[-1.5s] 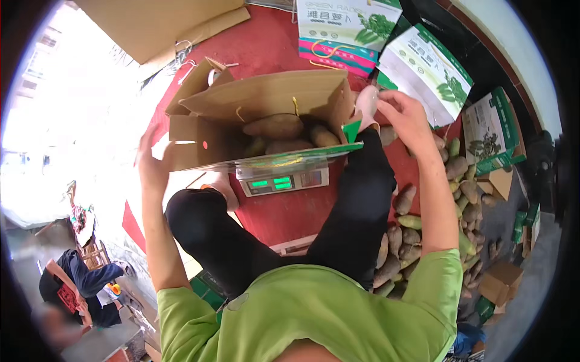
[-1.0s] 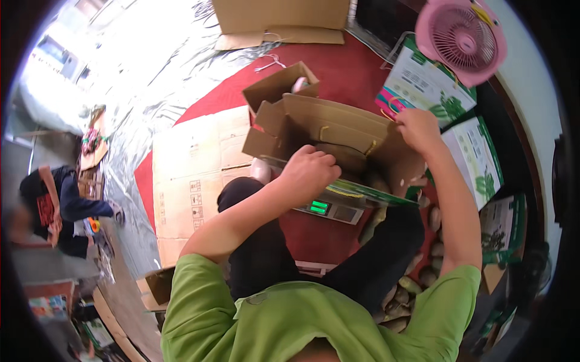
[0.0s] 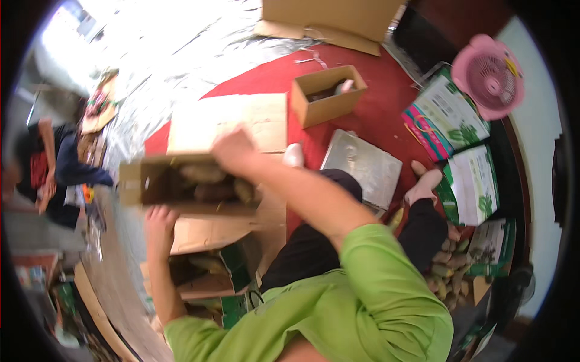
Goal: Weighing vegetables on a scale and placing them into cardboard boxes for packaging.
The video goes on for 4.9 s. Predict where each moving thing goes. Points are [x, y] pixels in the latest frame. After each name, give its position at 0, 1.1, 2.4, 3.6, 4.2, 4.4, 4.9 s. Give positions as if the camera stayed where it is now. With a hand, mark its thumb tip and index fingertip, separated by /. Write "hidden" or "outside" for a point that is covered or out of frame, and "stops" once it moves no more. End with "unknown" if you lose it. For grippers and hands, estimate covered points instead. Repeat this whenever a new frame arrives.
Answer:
green and white cardboard gift box: [192, 184] [316, 251] stops
green and white cardboard gift box: [471, 184] [471, 184] [472, 197] [472, 205] [485, 193] [471, 166] [385, 155]
left hand: [172, 220]/[175, 215] [317, 164]/[323, 160] [357, 192]/[360, 188] [352, 190]/[354, 186] [360, 188]/[363, 183] [373, 179]/[378, 174] [359, 167]/[378, 145]
right hand: [226, 155]/[224, 150] [451, 179]/[448, 178] [442, 221]/[456, 222] [487, 233]/[486, 231] [504, 209]/[507, 210] [504, 190]/[505, 189] [418, 189]/[417, 190]

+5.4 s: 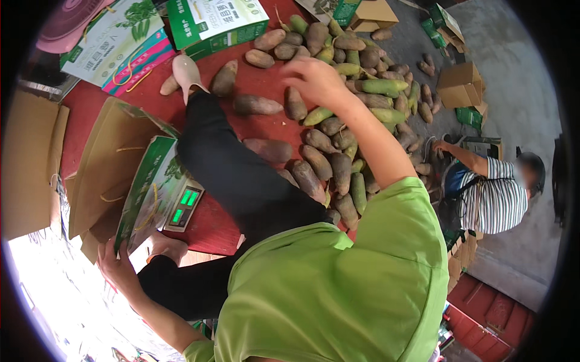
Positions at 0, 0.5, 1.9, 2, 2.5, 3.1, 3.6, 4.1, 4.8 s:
long brownish radish: [344, 138] [347, 138] [256, 65] [169, 68] [147, 168] [156, 162] [163, 158] stops
short brownish radish: [295, 102] [295, 102] [295, 102] [295, 102] [295, 102] [295, 102] [298, 104] [299, 108] [104, 147]
left hand: [121, 245]/[114, 236] [119, 246]/[116, 243] [126, 239]/[124, 233] [126, 243]/[124, 238] [127, 238]/[125, 234] [123, 241]/[121, 236] [125, 243]/[122, 240] [127, 244]/[123, 239] [134, 244]/[129, 237]
right hand: [288, 80]/[285, 73] [341, 153]/[345, 154] [267, 87]/[260, 41] [193, 97]/[170, 41] [150, 164]/[129, 156] [285, 102]/[285, 94] [297, 114]/[312, 100] [296, 112]/[309, 108] [128, 158]/[102, 123]

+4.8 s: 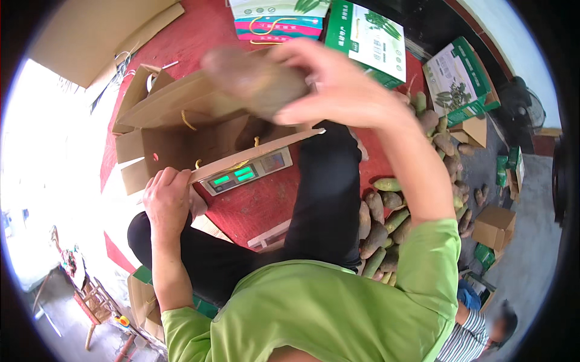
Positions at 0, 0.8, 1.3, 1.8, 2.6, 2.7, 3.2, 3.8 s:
green and white cardboard gift box: [213, 127] [228, 117] [223, 121] [214, 122] [220, 120] [218, 121] [209, 119] [222, 117]
short brownish radish: [258, 81] hidden hidden hidden [220, 150] stops
green radish: [389, 185] [389, 185] [389, 185] [395, 184] [413, 124] [414, 118] [206, 100] [225, 125]
left hand: [186, 183]/[187, 173] [180, 176]/[177, 171] [167, 175]/[166, 169] [163, 177]/[162, 173] [185, 185]/[186, 175] [185, 184]/[186, 175] [183, 177]/[181, 172] [177, 177]/[177, 170]
right hand: [285, 117]/[274, 61] [331, 89]/[330, 66] [366, 193]/[368, 186] [372, 187]/[370, 183] [431, 142]/[441, 130] [436, 136]/[448, 122] [226, 100]/[251, 69] [370, 111]/[372, 105]

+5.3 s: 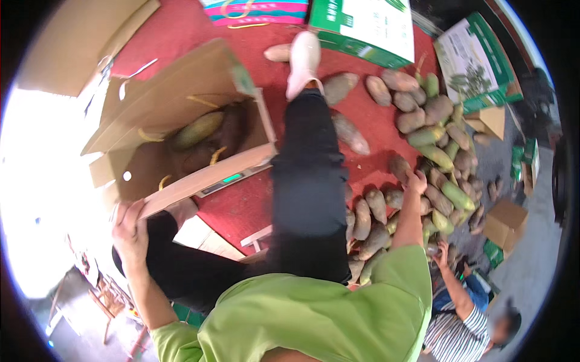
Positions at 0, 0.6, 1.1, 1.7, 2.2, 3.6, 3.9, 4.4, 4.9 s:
green and white cardboard gift box: [181, 134] [164, 147] [172, 151] [188, 134] [175, 136] [164, 154] [164, 158] [183, 146] [182, 135]
brownish radish: [402, 170] [223, 93] [151, 190] stops
large green radish: [370, 267] [370, 267] [370, 267] [370, 267] [369, 260] outside [121, 154] hidden hidden
left hand: [139, 216]/[139, 204] [148, 210]/[147, 203] [148, 210]/[147, 204] [137, 199]/[135, 194] [130, 203]/[127, 195] [150, 209]/[149, 202] [152, 204]/[148, 200] [143, 200]/[138, 194] [136, 194]/[129, 186]
right hand: [406, 168]/[413, 167] [307, 81]/[303, 44] [176, 124]/[178, 98] [394, 223]/[395, 219] [368, 251]/[383, 243] unknown

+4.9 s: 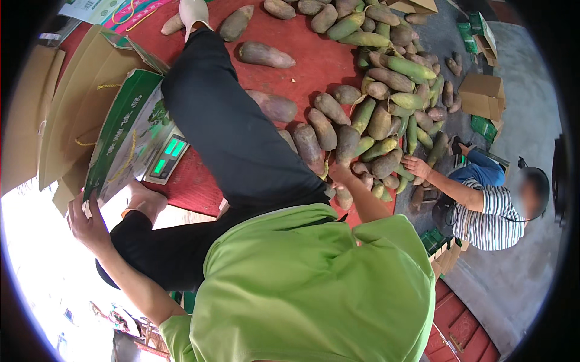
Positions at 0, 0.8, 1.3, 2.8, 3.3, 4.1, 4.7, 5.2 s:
green and white cardboard gift box: [107, 122] [105, 124] [99, 124] [94, 143] [102, 129] [104, 117] [89, 134] [88, 144]
gray-brown radish: [347, 145] [347, 145] [347, 145] [347, 145] [347, 145] [349, 143] [321, 53] [113, 98]
right hand: [327, 177]/[328, 174] [315, 170]/[312, 172] [322, 172]/[324, 168] [335, 123]/[334, 124] [330, 153]/[328, 156] [337, 132]/[333, 139] [333, 60]/[349, 54] [78, 90]/[85, 55]

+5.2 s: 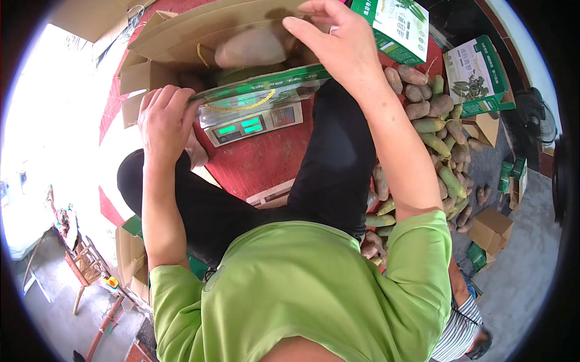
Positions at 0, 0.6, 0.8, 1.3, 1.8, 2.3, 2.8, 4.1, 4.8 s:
green and white cardboard gift box: [231, 63] [234, 64] [235, 61] [231, 58] [226, 60] [171, 66] [94, 161] [127, 223] [127, 223]
gray-brown radish: [252, 48] [241, 71] [241, 71] [241, 71] [241, 71] [241, 71] [241, 71] hidden hidden
left hand: [198, 101]/[190, 95] [197, 102]/[188, 94] [197, 101]/[185, 89] [188, 103]/[175, 89] [196, 107]/[197, 100] [129, 129]/[127, 129] [88, 216]/[86, 217] [179, 246]/[172, 244] [178, 219]/[173, 215]
right hand: [299, 26]/[315, 8] [393, 130]/[393, 128] [390, 136]/[389, 134] [385, 81]/[384, 78] [294, 3]/outside outside [66, 121]/[67, 114] [155, 77]/[155, 74] [278, 36]/[274, 35]

